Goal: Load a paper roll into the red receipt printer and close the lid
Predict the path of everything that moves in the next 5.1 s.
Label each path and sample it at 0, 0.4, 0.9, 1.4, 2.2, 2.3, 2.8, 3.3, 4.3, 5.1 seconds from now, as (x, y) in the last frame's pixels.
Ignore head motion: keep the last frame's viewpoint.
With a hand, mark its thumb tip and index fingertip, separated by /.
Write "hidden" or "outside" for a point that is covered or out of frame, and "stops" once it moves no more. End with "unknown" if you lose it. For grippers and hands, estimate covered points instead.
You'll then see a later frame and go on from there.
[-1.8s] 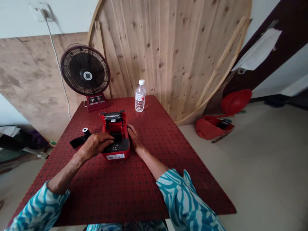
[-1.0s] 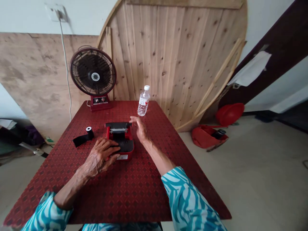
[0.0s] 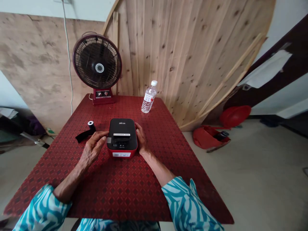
black paper roll with white core: hidden hidden (122, 134) (122, 134) (123, 132) (123, 132) (99, 112) (102, 120) stops
black paper roll with white core: (91, 126) (91, 126) (91, 126) (91, 126) (91, 126) (91, 126) (91, 126) (91, 126) hidden (121, 133)
left hand: (106, 138)/(109, 133) (109, 138)/(108, 129) (109, 139)/(110, 130) (114, 133)/(116, 126) (121, 135)/(126, 132) (121, 135)/(126, 130) (99, 115)/(100, 106) (101, 121)/(100, 117) unknown

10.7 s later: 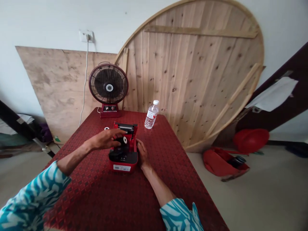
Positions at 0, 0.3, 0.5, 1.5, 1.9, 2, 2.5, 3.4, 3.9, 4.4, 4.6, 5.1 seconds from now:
black paper roll with white core: (107, 130) (107, 130) (107, 130) (100, 125) (123, 140) (125, 142) (123, 145) (126, 145) (124, 146) (123, 145) hidden hidden
black paper roll with white core: (122, 140) (94, 124) (97, 133) stops
left hand: (117, 143)/(124, 135) (93, 126)/(94, 120) (97, 133)/(96, 130) (99, 125)/(100, 123) (126, 144)/(126, 138) (126, 144)/(129, 140) (121, 146)/(127, 145) (121, 154)/(122, 152) (118, 162)/(121, 162) (117, 163)/(120, 163) (116, 163)/(120, 163) (113, 156)/(117, 147)
right hand: (138, 143)/(135, 139) (138, 143)/(135, 140) (139, 143)/(135, 140) (138, 143)/(135, 139) (137, 142)/(135, 138) (138, 142)/(135, 138) (137, 143)/(135, 138) (137, 143)/(135, 138) (138, 142)/(136, 137) (141, 130)/(134, 132) (137, 138)/(134, 142) (136, 142)/(134, 138)

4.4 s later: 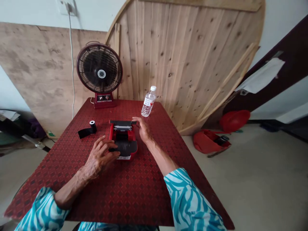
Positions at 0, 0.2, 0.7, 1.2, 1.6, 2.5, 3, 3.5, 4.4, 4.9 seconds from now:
black paper roll with white core: (122, 136) hidden hidden hidden hidden hidden hidden hidden (129, 135) (133, 129)
left hand: (116, 154)/(120, 154) (116, 155)/(120, 154) (111, 148)/(115, 139) (107, 140)/(108, 134) (110, 141)/(110, 133) (110, 141)/(111, 133) (110, 141)/(111, 134) (110, 141)/(111, 135) (124, 135)/(126, 135) (121, 133)/(124, 123)
right hand: (139, 119)/(131, 121) (136, 127)/(132, 131) (135, 131)/(132, 127) stops

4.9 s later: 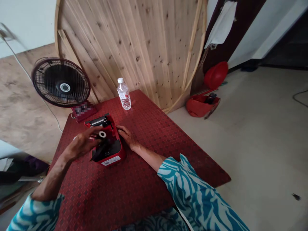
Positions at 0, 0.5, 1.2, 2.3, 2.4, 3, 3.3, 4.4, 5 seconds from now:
black paper roll with white core: (101, 135) (84, 130) (86, 134) stops
black paper roll with white core: (76, 139) (76, 139) (76, 139) (102, 136) (104, 136) (107, 139) (107, 141) (105, 141) hidden
left hand: (101, 141)/(102, 129) (87, 130)/(84, 125) (72, 141)/(70, 139) (102, 141)/(102, 135) (104, 139)/(105, 134) (107, 139)/(109, 136) (103, 152)/(105, 146) (105, 162)/(108, 155) (90, 155)/(94, 146)
right hand: (119, 130)/(115, 127) (119, 131)/(116, 128) (119, 131)/(116, 128) (119, 131)/(115, 128) (119, 131)/(115, 127) (118, 131)/(115, 127) (119, 131)/(116, 128) (112, 116)/(108, 118) (116, 130)/(113, 127)

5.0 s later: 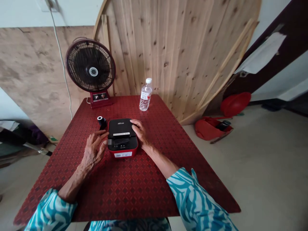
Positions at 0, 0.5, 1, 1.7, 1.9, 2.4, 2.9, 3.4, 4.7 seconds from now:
black paper roll with white core: hidden hidden hidden hidden hidden (122, 134) (123, 133) (124, 131) (90, 129)

